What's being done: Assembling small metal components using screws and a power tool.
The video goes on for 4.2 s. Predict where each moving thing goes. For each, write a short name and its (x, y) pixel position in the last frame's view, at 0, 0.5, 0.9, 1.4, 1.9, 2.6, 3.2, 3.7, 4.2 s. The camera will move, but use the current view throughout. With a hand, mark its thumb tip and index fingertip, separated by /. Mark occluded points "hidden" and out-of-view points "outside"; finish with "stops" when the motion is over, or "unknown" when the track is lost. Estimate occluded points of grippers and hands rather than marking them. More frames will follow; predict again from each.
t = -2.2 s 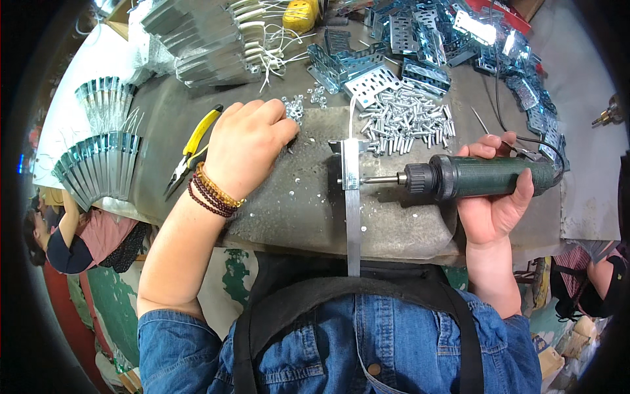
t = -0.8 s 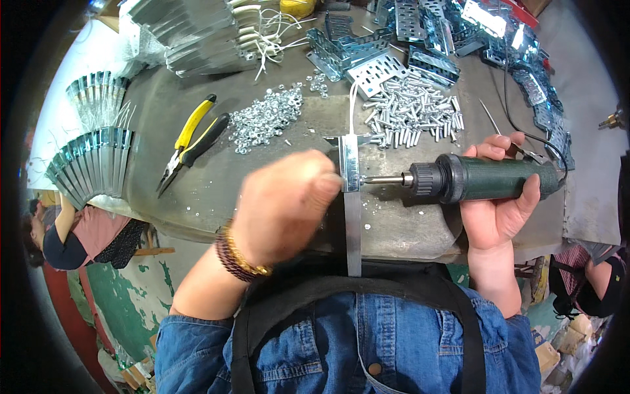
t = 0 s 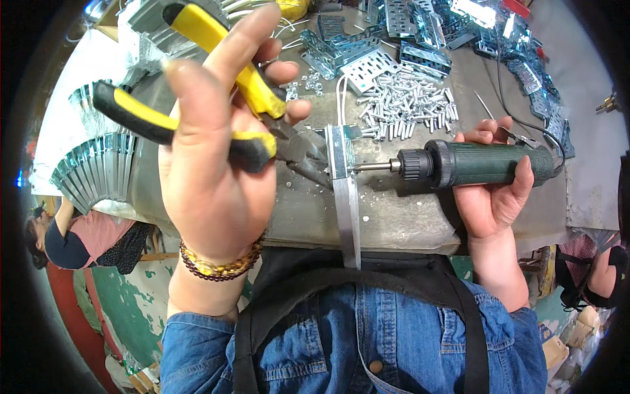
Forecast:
green electric screwdriver: (470, 164) (477, 173) (482, 181) (480, 178) (479, 174) (472, 176) (468, 177) (466, 175) (476, 174)
yellow and black pliers: (251, 133) (287, 108) (187, 156) (180, 174) stops
wired metal plate with bracket: (344, 187) (344, 187) (344, 187) (344, 187) (347, 200) (342, 201) (339, 202) (357, 200) (370, 198)
left hand: (156, 79)/(260, 20) (368, 60)/outside (177, 101)/(127, 34) (314, 194)/(295, 121) (361, 241)/(319, 133) (359, 236)/(313, 136) (359, 234)/(308, 136) (244, 153)/(240, 146) (330, 176)/(327, 169)
right hand: (535, 167)/(509, 118) (527, 185)/(520, 137) (528, 248)/(549, 143) (544, 242)/(556, 137) (543, 178)/(525, 139) (527, 173)/(514, 141) (522, 173)/(506, 140) stops

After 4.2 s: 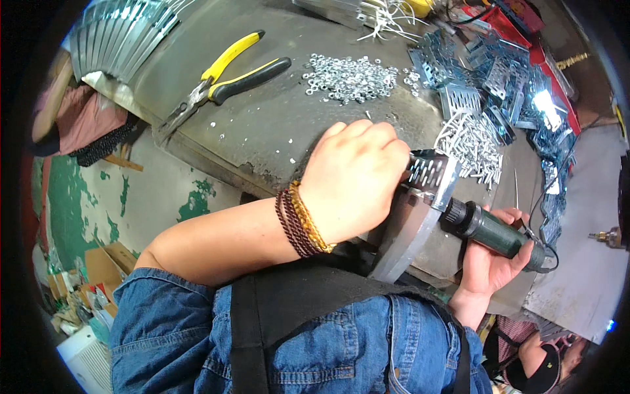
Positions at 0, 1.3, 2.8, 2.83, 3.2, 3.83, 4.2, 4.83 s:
green electric screwdriver: (492, 232) (491, 230) (533, 279) (540, 282) (551, 193) (541, 224) stops
yellow and black pliers: (209, 89) (191, 38) (298, 81) (250, 67) (219, 76) stops
wired metal plate with bracket: (415, 212) (412, 199) (412, 199) (412, 199) (412, 199) (103, 35) (130, 34) (128, 38)
left hand: (387, 172)/(392, 165) (170, 7)/(209, 0) (334, 28)/outside (297, 6)/outside (296, 90)/(297, 49) unknown
right hand: (532, 249)/(529, 216) (531, 244)/(527, 213) (564, 319)/(572, 288) (571, 326)/(581, 294) (548, 200)/(563, 193) (541, 186)/(540, 182) (508, 228)/(512, 225) (506, 233)/(512, 232)

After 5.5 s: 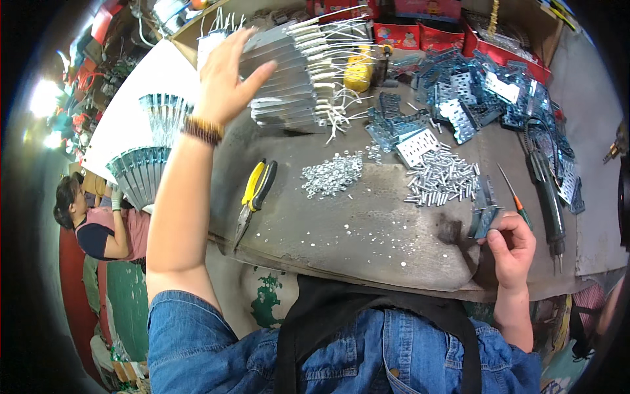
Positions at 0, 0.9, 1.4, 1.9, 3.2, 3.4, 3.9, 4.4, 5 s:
tapered metal plate with wires: (264, 44) (411, 190) (397, 202) (391, 229) (371, 241) (357, 246) (332, 255) (326, 253) (316, 253)
blue perforated metal bracket: (483, 220) (430, 235) (418, 245) (421, 231) (376, 210) (362, 215) (336, 231) (337, 217) (320, 214)
small silver screw: hidden hidden hidden hidden (422, 225) (395, 231) (357, 220) (352, 226) (346, 232)
left hand: (265, 69)/(251, 38) (419, 174)/(402, 147) (397, 187)/(375, 158) (402, 237)/(368, 213) (333, 194)/(395, 203) (315, 201)/(379, 209) (290, 223)/(352, 227) (298, 229)/(353, 235) (284, 227)/(338, 234)
right hand: (492, 234)/(494, 231) (425, 255)/(424, 248) (409, 259)/(406, 257) (408, 247)/(411, 252) (432, 224)/(432, 215) (400, 237)/(402, 227) (370, 227)/(365, 217) (372, 213)/(368, 209) (355, 248)/(345, 237)

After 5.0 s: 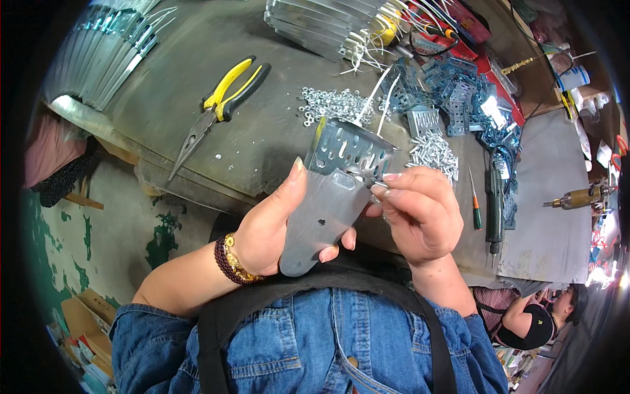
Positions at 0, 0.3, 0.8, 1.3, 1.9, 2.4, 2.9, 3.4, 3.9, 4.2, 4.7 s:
yellow and black pliers: (217, 108) (217, 108) (230, 104) (295, 124) (256, 153) (258, 149) (258, 98) (261, 93) stops
tapered metal plate with wires: (328, 202) (250, 197) (170, 205) (186, 195) (190, 196) (183, 198) (158, 192) (339, 194) (405, 210) (402, 213) (391, 220)
blue perforated metal bracket: (350, 152) (259, 146) (164, 153) (178, 146) (182, 147) (176, 151) (146, 137) (358, 137) (422, 174) (416, 177) (412, 178)
left hand: (288, 156)/(360, 182) (196, 160)/(282, 161) (123, 188)/(182, 162) (145, 175)/(201, 158) (147, 178)/(207, 165) (145, 180)/(201, 170) (104, 184)/(183, 157) (276, 125)/(368, 174) (399, 167)/(410, 208) (401, 180)/(408, 205) (381, 176)/(407, 198)
right hand: (376, 204)/(389, 190) (348, 167)/(353, 130) (249, 107)/(238, 83) (304, 144)/(309, 112) (271, 175)/(246, 128) (271, 176)/(242, 129) (274, 121)/(269, 69) (392, 181)/(408, 169) (436, 207)/(446, 200) (432, 209)/(443, 199) (415, 216)/(431, 208)

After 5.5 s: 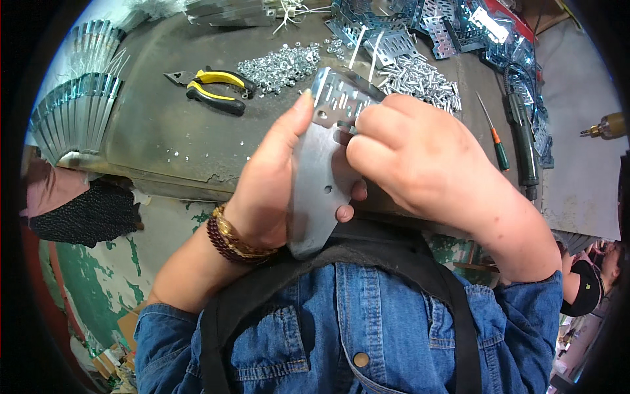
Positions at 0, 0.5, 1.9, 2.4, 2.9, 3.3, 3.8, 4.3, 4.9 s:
tapered metal plate with wires: (325, 165) (328, 168) (343, 160) (351, 163) (353, 174) (341, 163) (353, 169) (352, 180) (356, 174)
blue perforated metal bracket: (345, 99) (347, 94) (347, 103) (358, 110) (361, 121) (348, 114) (368, 120) (340, 114) (347, 108)
small silver screw: hidden hidden (396, 141) (390, 134) (389, 146) (381, 135) (390, 150) hidden hidden
small silver screw: hidden hidden hidden hidden hidden (416, 119) (384, 124) (337, 133) hidden
left hand: (302, 97)/(364, 129) (301, 98)/(362, 132) (329, 118)/(350, 113) (348, 131)/(349, 112) (355, 146)/(330, 92) (344, 133)/(317, 79) (341, 134)/(327, 86) (341, 145)/(325, 84) (345, 148)/(331, 87)
right hand: (372, 172)/(375, 157) (379, 166)/(373, 156) (410, 149)/(430, 134) (405, 146)/(403, 133) (394, 157)/(399, 142) (428, 122)/(433, 116) (426, 119)/(427, 109) (352, 142)/(333, 122) (341, 140)/(339, 123)

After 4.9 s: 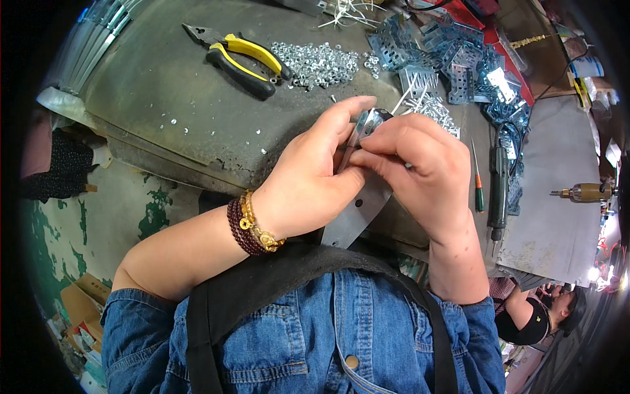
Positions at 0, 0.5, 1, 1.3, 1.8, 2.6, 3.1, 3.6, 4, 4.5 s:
green electric screwdriver: (498, 189) (500, 171) (494, 204) (479, 192) (474, 193) (473, 192) (472, 191) (471, 188) (473, 188) (470, 195)
tapered metal plate with wires: (362, 192) (364, 190) (367, 185) (367, 185) (364, 184) (364, 177) (364, 177) (376, 181) (382, 183) (374, 184)
blue perforated metal bracket: (368, 126) (379, 142) (379, 144) (379, 150) (374, 152) (374, 139) (374, 139) (389, 141) (396, 144) (384, 146)
left hand: (368, 167)/(369, 104) (370, 160)/(379, 114) (401, 181)/(410, 127) (398, 183)/(415, 129) (391, 183)/(412, 128) (321, 79)/(322, 72) (331, 86)/(336, 81) (388, 141)/(390, 148) (394, 149)/(394, 153) (400, 153)/(379, 162)
right hand: (372, 161)/(379, 145) (496, 187)/(515, 179) (541, 209)/(532, 184) (528, 204)/(518, 175) (523, 205)/(516, 177) (523, 210)/(514, 176) (521, 206)/(511, 173) (517, 201)/(505, 175) (518, 203)/(507, 175) (515, 211)/(505, 185)

